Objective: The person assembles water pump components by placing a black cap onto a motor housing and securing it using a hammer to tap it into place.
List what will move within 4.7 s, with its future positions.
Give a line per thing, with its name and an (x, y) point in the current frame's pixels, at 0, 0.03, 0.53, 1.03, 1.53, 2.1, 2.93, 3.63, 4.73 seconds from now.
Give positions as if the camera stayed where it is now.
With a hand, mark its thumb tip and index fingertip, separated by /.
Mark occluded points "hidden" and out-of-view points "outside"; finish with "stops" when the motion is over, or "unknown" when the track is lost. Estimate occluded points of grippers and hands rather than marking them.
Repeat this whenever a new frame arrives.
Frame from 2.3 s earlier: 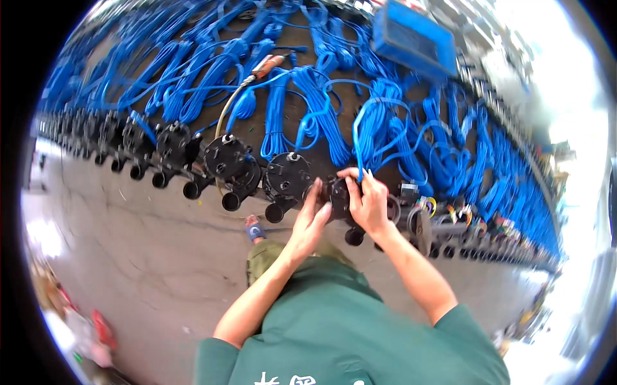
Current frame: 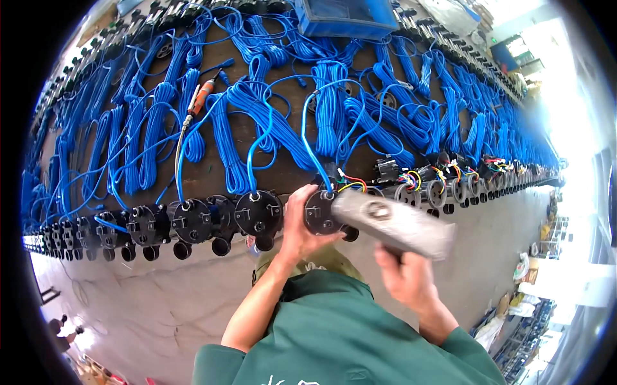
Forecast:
steel hammer: (395, 229) (371, 228) (376, 209) (330, 219) (372, 203) (384, 234) (376, 239) (382, 230) (405, 221)
black pump cap with blue cord: (323, 212) (322, 213) (324, 212) (318, 215) (321, 213) (300, 227) (306, 227) (298, 214) (299, 221)
left hand: (339, 234)/(311, 187) (337, 232)/(313, 188) (341, 229)/(317, 189) (337, 231)/(314, 191) (334, 224)/(307, 189) (313, 241)/(306, 232) (305, 242)/(299, 232) (313, 241)/(300, 235) (314, 243)/(305, 234)
right hand: (366, 247)/(372, 233) (356, 245)/(363, 233) (374, 231)/(384, 230) (339, 237)/(348, 232) (375, 232)/(380, 235) (383, 248)/(378, 261) (373, 252)/(373, 266) (377, 249)/(384, 256) (385, 244)/(384, 254)

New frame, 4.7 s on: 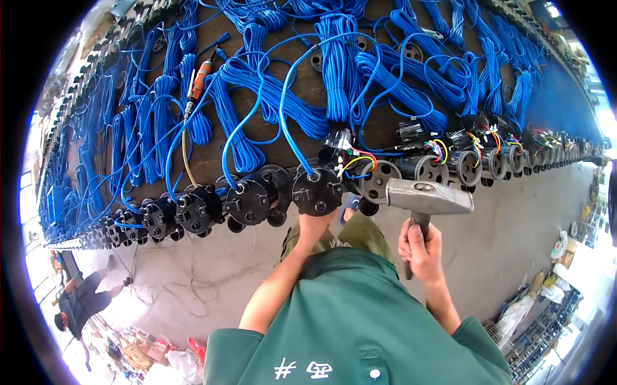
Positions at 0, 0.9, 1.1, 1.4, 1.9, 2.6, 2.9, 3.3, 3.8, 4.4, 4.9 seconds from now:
steel hammer: (424, 207) (348, 211) (329, 211) (364, 204) (468, 160) (493, 163) stops
black pump cap with blue cord: (317, 192) (324, 187) (327, 182) (313, 186) (315, 194) stops
black pump cap with blue cord: (336, 145) (336, 145) (336, 145) (336, 145) (371, 147) (340, 149) (327, 126) (375, 124) (406, 124) (394, 144) (410, 136)
left hand: (335, 213)/(326, 203) (342, 192)/(300, 166) (341, 190)/(308, 167) (334, 192)/(292, 165) (386, 170)/(380, 152) (330, 146)/(331, 136) (324, 128)/(319, 123) (387, 161)/(404, 142) (409, 169)/(399, 155) (391, 174)/(377, 155) (397, 168)/(381, 161)
right hand: (399, 230)/(398, 240) (352, 233)/(370, 222) (333, 242)/(344, 225) (385, 231)/(392, 221) (481, 172)/(487, 158) (471, 157)/(473, 148) (376, 114)/(373, 121) (380, 89)/(367, 122) (411, 98)/(385, 116) (394, 119)/(386, 128) (405, 115)/(398, 123)

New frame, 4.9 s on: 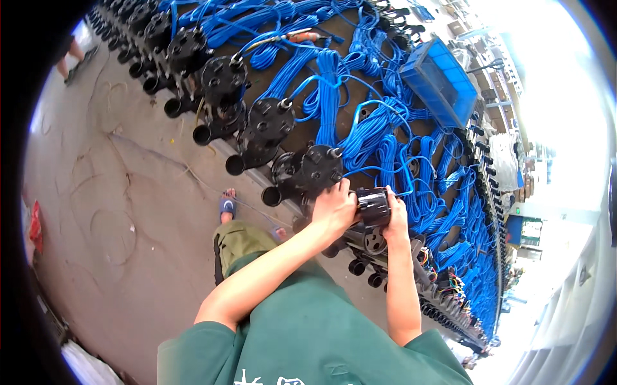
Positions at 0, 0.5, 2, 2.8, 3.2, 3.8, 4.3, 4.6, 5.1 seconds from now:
steel hammer: (418, 265) (418, 265) (418, 265) (418, 265) (414, 260) (409, 281) (381, 237) (428, 253) (404, 248)
black pump cap with blue cord: (373, 207) (372, 210) (353, 210) (335, 207) (343, 209) (341, 211) (351, 211) (353, 213) (357, 214)
left hand: (353, 216)/(349, 201) (346, 223)/(335, 186) (321, 223)/(327, 195) (344, 205)/(345, 186) (350, 209)/(348, 190) (346, 213)/(349, 192) (349, 216)/(355, 191) (346, 237)/(358, 191) (350, 235)/(362, 191)
right hand: (389, 188)/(378, 190) (392, 188)/(379, 189) (366, 191)/(366, 191) (407, 129)/(391, 137) (422, 255)/(425, 247) (389, 280)/(391, 279) (370, 252)/(373, 257) (387, 255)/(393, 247) (384, 255)/(388, 257)

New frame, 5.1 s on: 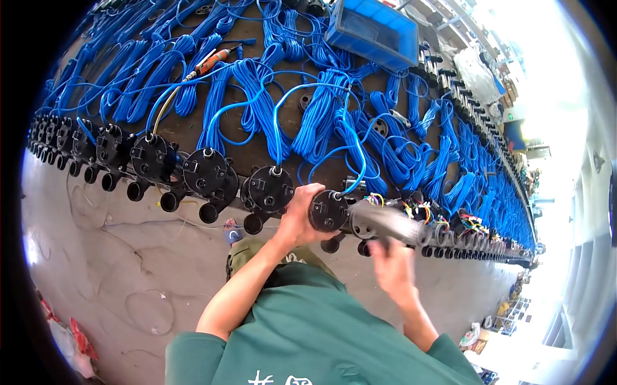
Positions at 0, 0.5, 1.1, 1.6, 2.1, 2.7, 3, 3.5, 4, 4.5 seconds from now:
steel hammer: (388, 227) (358, 226) (359, 220) (358, 259) (382, 250) (423, 255) (425, 244) (436, 231) stops
black pump cap with blue cord: (329, 211) (324, 213) (322, 210) (293, 223) (293, 221) (285, 218) (271, 204) (328, 204) stops
black pump cap with blue cord: (355, 187) (355, 187) (355, 187) (355, 187) (355, 187) (355, 187) (355, 187) (352, 186) (353, 162) (378, 191)
left hand: (335, 230)/(325, 186) (330, 233)/(320, 189) (321, 229)/(312, 183) (301, 242)/(293, 225) (295, 240)/(291, 222) (291, 245)/(283, 240) (290, 235)/(283, 231) (379, 181)/(362, 177) (354, 167)/(346, 163) (378, 199)/(379, 176)
right hand: (371, 240)/(378, 238) (347, 240)/(350, 244) (366, 241)/(369, 254) (358, 267)/(357, 280) (379, 256)/(371, 271) (418, 260)/(416, 269) (424, 255)/(435, 254) (459, 241)/(468, 228) (469, 270)/(472, 259) (462, 223)/(455, 219)

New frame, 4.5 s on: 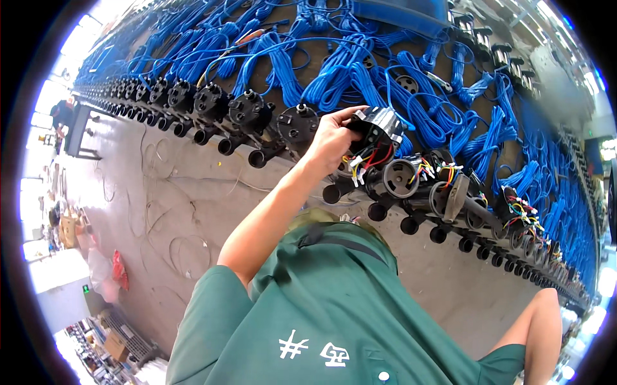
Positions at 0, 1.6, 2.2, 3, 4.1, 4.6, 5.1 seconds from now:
steel hammer: (466, 202) (466, 202) (466, 202) (460, 214) (397, 204) (419, 199) (388, 203)
black pump cap with blue cord: (376, 130) (371, 147) (362, 154) (341, 167) (343, 175) stops
left hand: (365, 132)/(370, 109) (354, 169)/(343, 138) (364, 160)/(353, 132) (351, 159)/(350, 139) (350, 164)/(346, 144) (353, 164)/(348, 140) (353, 165)/(350, 140)
right hand: (470, 162)/(458, 154) (374, 117)/(367, 125) (352, 138)/(351, 132) (464, 226)/(474, 218) (389, 215)/(386, 220) (401, 208)/(397, 215) (382, 215)/(379, 220)

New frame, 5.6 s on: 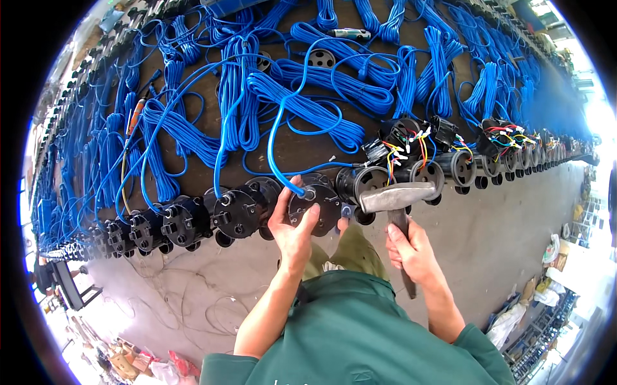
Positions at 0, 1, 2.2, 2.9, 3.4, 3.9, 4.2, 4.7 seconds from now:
steel hammer: (398, 206) (419, 223) (413, 225) (343, 242) (387, 212) (401, 220) (423, 204) (369, 230)
left hand: (317, 206)/(297, 178) (341, 217)/(304, 178) (343, 222)/(306, 176) (339, 215)/(304, 177) (337, 218)/(299, 179) (330, 222)/(317, 211) (329, 218)/(322, 212) (326, 213)/(321, 206)
right hand: (382, 234)/(382, 238) (389, 232)/(395, 223) (382, 231)/(390, 223) (342, 249)/(351, 231) (369, 232)/(376, 228) (398, 234)/(396, 249) (401, 221)/(396, 236) (377, 237)/(379, 249)

